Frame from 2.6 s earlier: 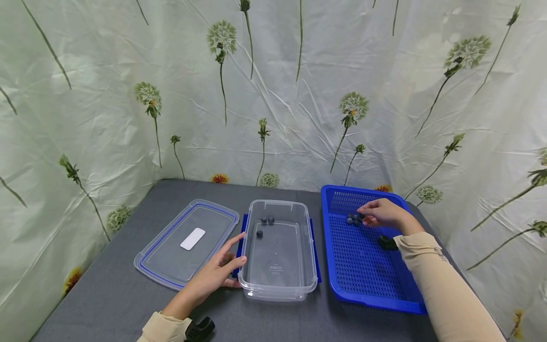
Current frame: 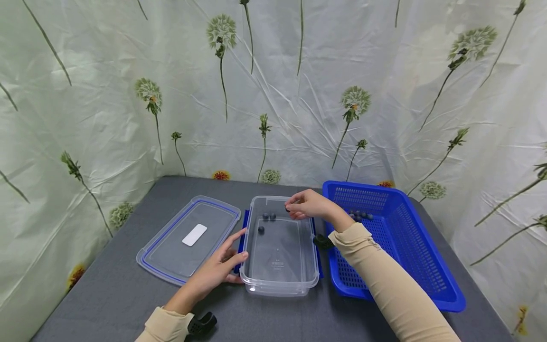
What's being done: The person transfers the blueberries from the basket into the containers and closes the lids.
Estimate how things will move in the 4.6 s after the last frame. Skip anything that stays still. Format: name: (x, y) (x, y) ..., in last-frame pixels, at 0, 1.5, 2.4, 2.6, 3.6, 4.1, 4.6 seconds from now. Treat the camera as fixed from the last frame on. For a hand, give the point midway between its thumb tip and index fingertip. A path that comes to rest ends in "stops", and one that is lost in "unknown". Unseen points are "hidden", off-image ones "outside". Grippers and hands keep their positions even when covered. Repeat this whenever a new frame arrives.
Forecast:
blueberry: (288, 209) (272, 226) (257, 224) stops
right hand: (283, 208) (271, 224) (278, 212) (282, 208) (322, 196) (340, 198) (361, 200)

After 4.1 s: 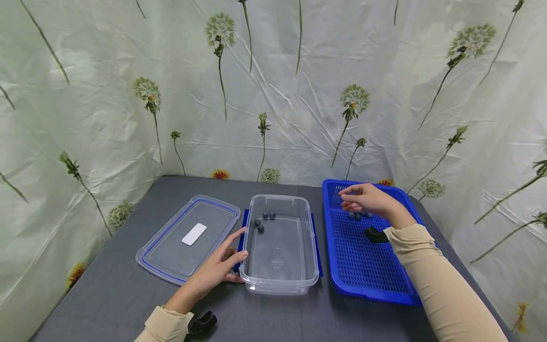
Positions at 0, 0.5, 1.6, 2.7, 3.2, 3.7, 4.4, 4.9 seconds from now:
blueberry: (369, 216) hidden (369, 214) (368, 214) (368, 210) (369, 206) (356, 198) (331, 192)
right hand: (340, 196) (361, 199) (370, 213) (368, 213) (368, 210) (368, 204) (355, 196) (330, 190)

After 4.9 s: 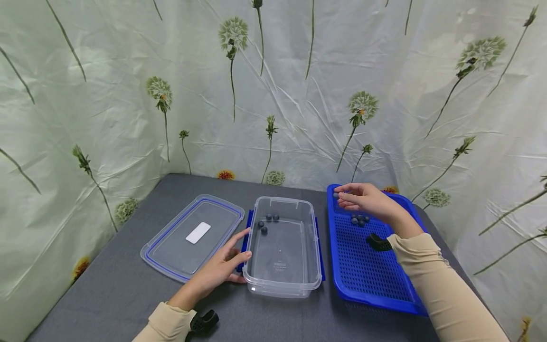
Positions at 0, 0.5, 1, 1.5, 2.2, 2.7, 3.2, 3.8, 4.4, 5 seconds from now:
blueberry: (337, 196) (307, 194) (288, 203) (280, 216) (276, 226) stops
right hand: (336, 194) (306, 193) (287, 201) (278, 212) (271, 221) (271, 220) (276, 216) (288, 208) (314, 201) (344, 198)

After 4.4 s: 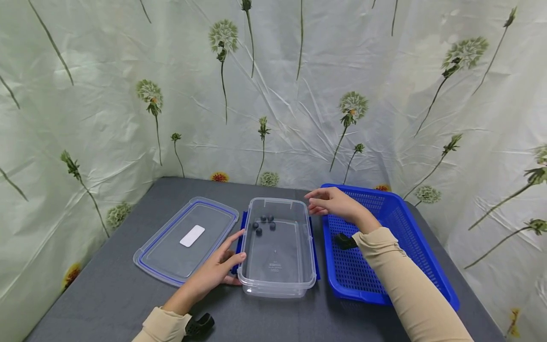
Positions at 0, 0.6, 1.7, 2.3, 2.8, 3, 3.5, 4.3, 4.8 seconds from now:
blueberry: (359, 217) (359, 217) (359, 217) (359, 218) (361, 217) (360, 216) (355, 207) (343, 198) (328, 196)
right hand: (307, 201) (337, 197) (361, 217) (360, 221) (362, 221) (362, 218) (355, 205) (343, 196) (328, 194)

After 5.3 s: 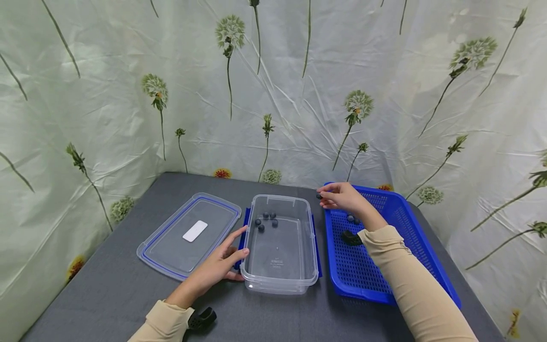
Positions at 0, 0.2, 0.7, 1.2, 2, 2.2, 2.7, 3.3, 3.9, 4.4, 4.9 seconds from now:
blueberry: (319, 196) (313, 196) (299, 199) (280, 211) (270, 225) (267, 226) stops
right hand: (318, 194) (312, 195) (297, 197) (277, 209) (266, 223) (265, 223) (268, 220) (279, 209) (295, 201) (312, 199) (328, 198)

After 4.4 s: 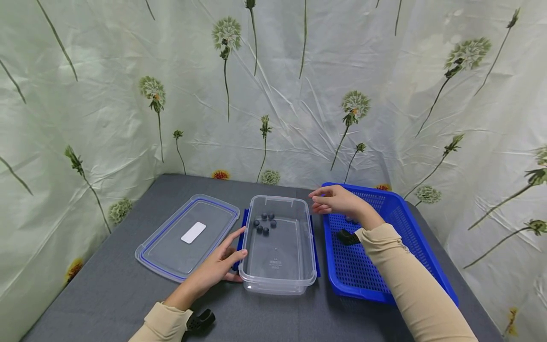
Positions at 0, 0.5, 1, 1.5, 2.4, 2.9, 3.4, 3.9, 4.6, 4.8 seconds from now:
blueberry: (348, 219) (348, 219) (348, 219) (348, 219) (347, 218) (346, 217) (345, 216) (346, 214) (340, 210) (339, 208)
right hand: (310, 199) (326, 199) (340, 203) (349, 212) (347, 216) (344, 217) (343, 216) (344, 213) (339, 210) (337, 207)

